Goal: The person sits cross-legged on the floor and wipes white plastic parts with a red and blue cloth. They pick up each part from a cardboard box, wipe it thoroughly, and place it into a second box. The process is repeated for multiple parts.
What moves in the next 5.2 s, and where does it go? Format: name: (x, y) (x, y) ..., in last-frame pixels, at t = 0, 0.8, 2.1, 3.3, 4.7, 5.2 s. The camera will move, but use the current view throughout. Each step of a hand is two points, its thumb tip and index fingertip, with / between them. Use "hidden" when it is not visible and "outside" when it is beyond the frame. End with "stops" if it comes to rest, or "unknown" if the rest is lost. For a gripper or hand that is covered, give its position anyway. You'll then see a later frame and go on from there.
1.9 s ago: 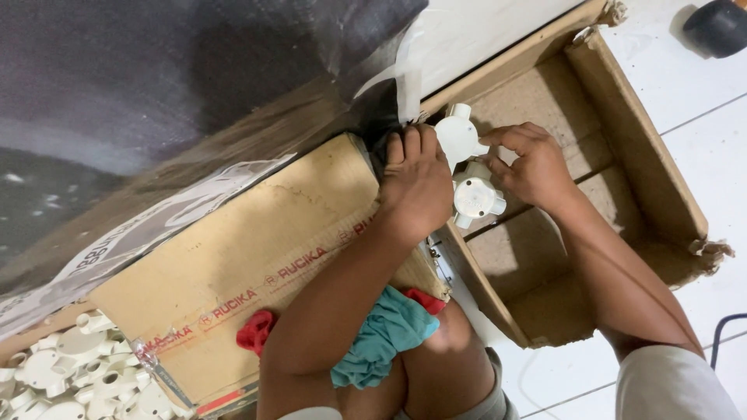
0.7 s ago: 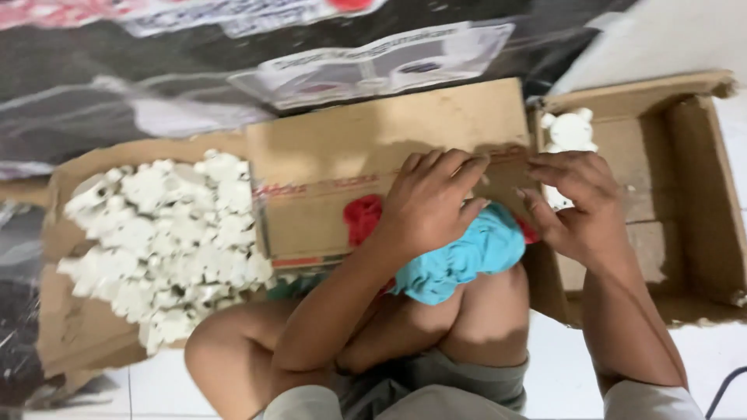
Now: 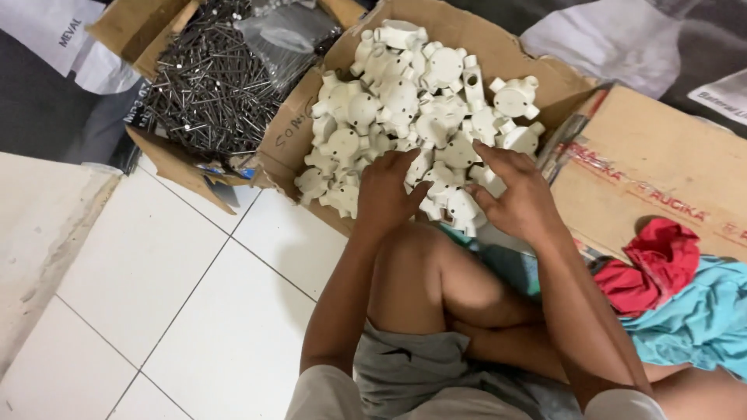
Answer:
white plastic junction box: hidden (434, 167) (390, 190) stops
red and blue cloth: (689, 297) (689, 297) (689, 297) (463, 228) (456, 235) (462, 234)
left hand: (425, 187)/(418, 153) (419, 156)/(414, 141) (406, 234)/(356, 184) (404, 219)/(371, 179) (404, 213)/(369, 181) (404, 211)/(365, 183)
right hand: (475, 186)/(476, 144) (443, 186)/(438, 144) (427, 206)/(426, 156) (390, 234)/(380, 213) (388, 195)/(389, 164) (405, 191)/(399, 168)

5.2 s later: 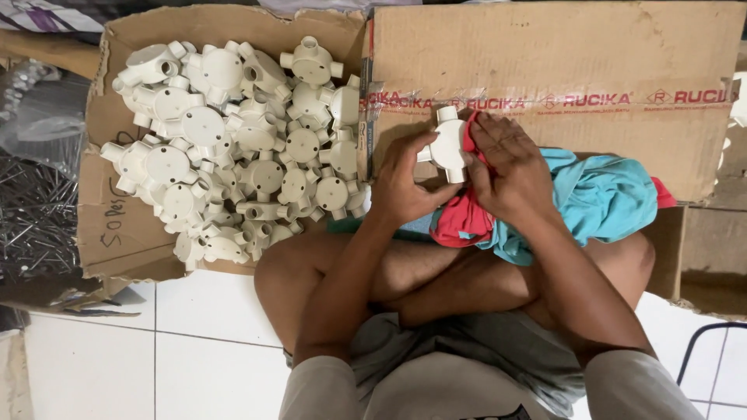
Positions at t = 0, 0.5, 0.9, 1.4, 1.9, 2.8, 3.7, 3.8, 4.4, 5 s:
white plastic junction box: (451, 144) (450, 141) (442, 136) (441, 135) (440, 145) (432, 152) (437, 144) (438, 145) (427, 133) (428, 131)
left hand: (456, 176)/(432, 133) (446, 176)/(434, 133) (453, 167)/(425, 131) (452, 169)/(436, 130) (449, 194)/(438, 145) (440, 195)/(429, 152) (443, 186)/(431, 140) (445, 184)/(432, 139) (445, 174)/(420, 129) (448, 175)/(424, 130)
right hand: (469, 154)/(471, 127) (455, 173)/(450, 154) (458, 160)/(459, 134) (466, 161)/(467, 145) (473, 159)/(469, 153) (469, 157)/(471, 154) (474, 151)/(465, 154) (479, 153)/(470, 155) (469, 164)/(454, 155) (459, 164)/(450, 152)

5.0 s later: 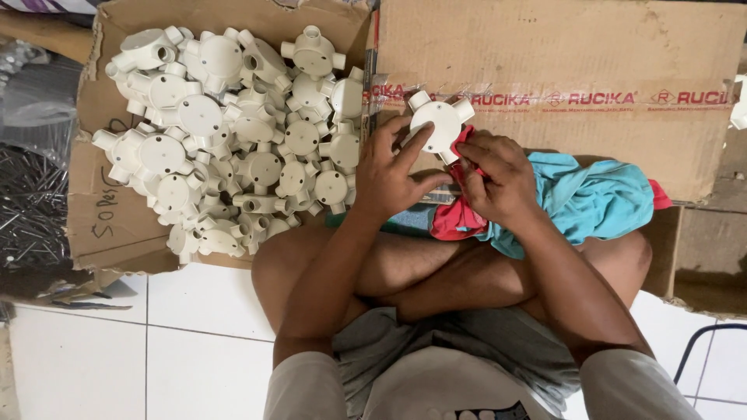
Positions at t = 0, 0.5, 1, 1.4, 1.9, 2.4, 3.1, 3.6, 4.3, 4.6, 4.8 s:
white plastic junction box: (435, 127) (433, 136) (433, 138) (435, 139) (438, 141) stops
left hand: (454, 172)/(431, 125) (452, 163)/(428, 139) (452, 164)/(427, 138) (449, 162)/(433, 142) (436, 181)/(437, 147) stops
right hand: (466, 161)/(457, 149) (468, 166)/(461, 165) (464, 170)/(462, 167) (457, 164)/(455, 166) (469, 160)/(465, 162) (463, 161)/(464, 159) (471, 151)/(464, 160) (463, 155)/(461, 150) (469, 169)/(461, 163) (470, 164)/(463, 161) (469, 163)/(472, 143)

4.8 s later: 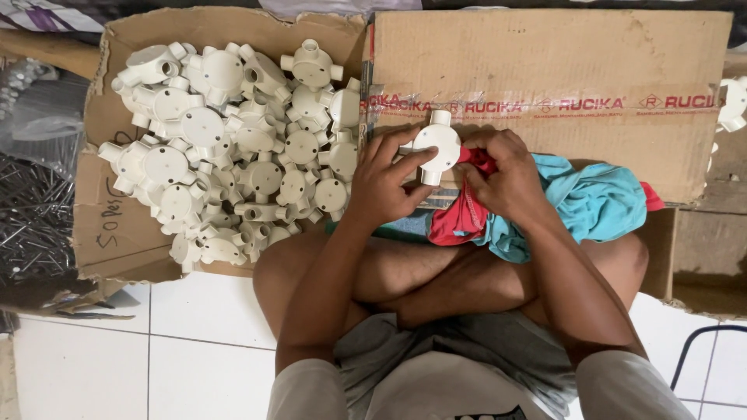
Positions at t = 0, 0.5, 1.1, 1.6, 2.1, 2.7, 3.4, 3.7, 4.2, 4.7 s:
left hand: (435, 184)/(435, 153) (435, 185)/(434, 154) (437, 181)/(435, 150) (439, 179)/(436, 147) (437, 178)/(436, 150) (437, 179)/(436, 149) (441, 181)/(433, 146) (446, 179)/(435, 143) (435, 166)/(432, 145) (442, 161)/(425, 150)
right hand: (464, 167)/(467, 147) (462, 160)/(460, 145) (474, 148)/(479, 140) (461, 149)/(462, 128) (461, 158)/(462, 134) (461, 156)/(462, 133) (484, 137)/(485, 127) (477, 133)/(479, 123) (459, 168)/(458, 151) (464, 168)/(458, 155)

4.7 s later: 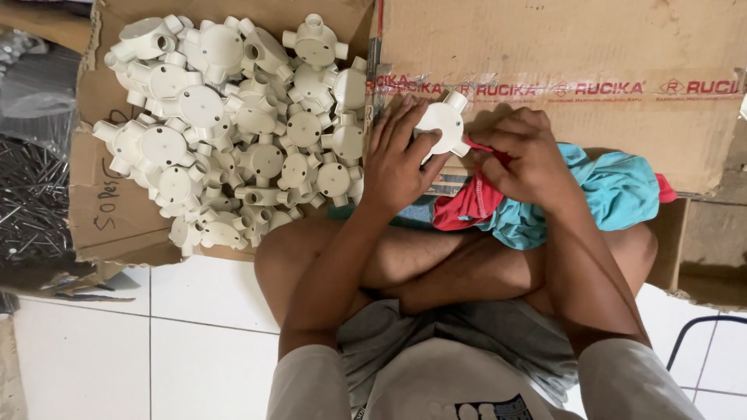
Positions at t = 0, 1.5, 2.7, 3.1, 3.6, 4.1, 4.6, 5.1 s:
white plastic junction box: (439, 128) (447, 130) (451, 160) (447, 156) (449, 157) (447, 151) stops
red and blue cloth: (551, 192) (551, 193) (558, 204) (555, 208) (554, 207) (553, 206) stops
left hand: (453, 145)/(436, 135) (451, 168)/(453, 138) (454, 196)/(456, 166) (449, 192)/(451, 163) (454, 193)/(454, 164) (450, 184)/(447, 154) (461, 180)/(452, 153) (453, 177)/(453, 157)
right hand: (475, 154)/(469, 140) (469, 140)/(475, 118) (482, 171)/(484, 176) (482, 174)/(476, 168) (482, 164)/(480, 153) (483, 172)/(477, 166) (471, 193)/(472, 149) (476, 176)/(470, 157)

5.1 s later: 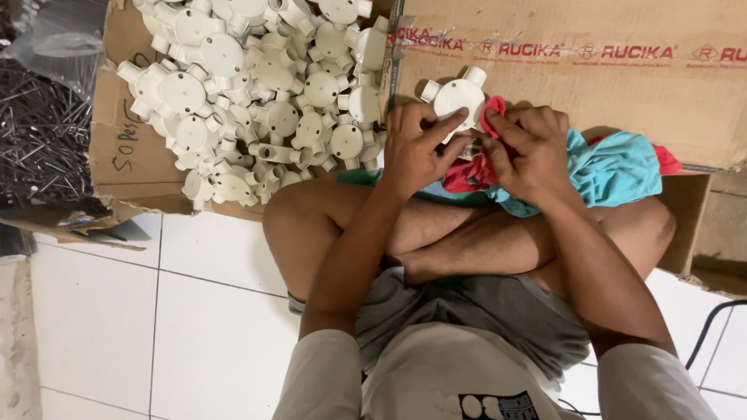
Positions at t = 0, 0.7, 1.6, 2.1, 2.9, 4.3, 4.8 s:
red and blue cloth: (561, 168) (559, 170) (558, 167) (564, 168) (557, 168) (546, 171) (549, 172)
left hand: (466, 137)/(467, 112) (462, 153)/(470, 112) (461, 150)/(470, 116) (462, 148)/(466, 115) (460, 149)/(467, 118) (449, 159)/(452, 92) (448, 153)/(449, 91)
right hand: (489, 138)/(485, 117) (498, 122)/(498, 119) (490, 124)/(491, 99) (489, 118)/(489, 120) (487, 120)/(491, 99) (455, 124)/(459, 91) (453, 147)/(447, 130)

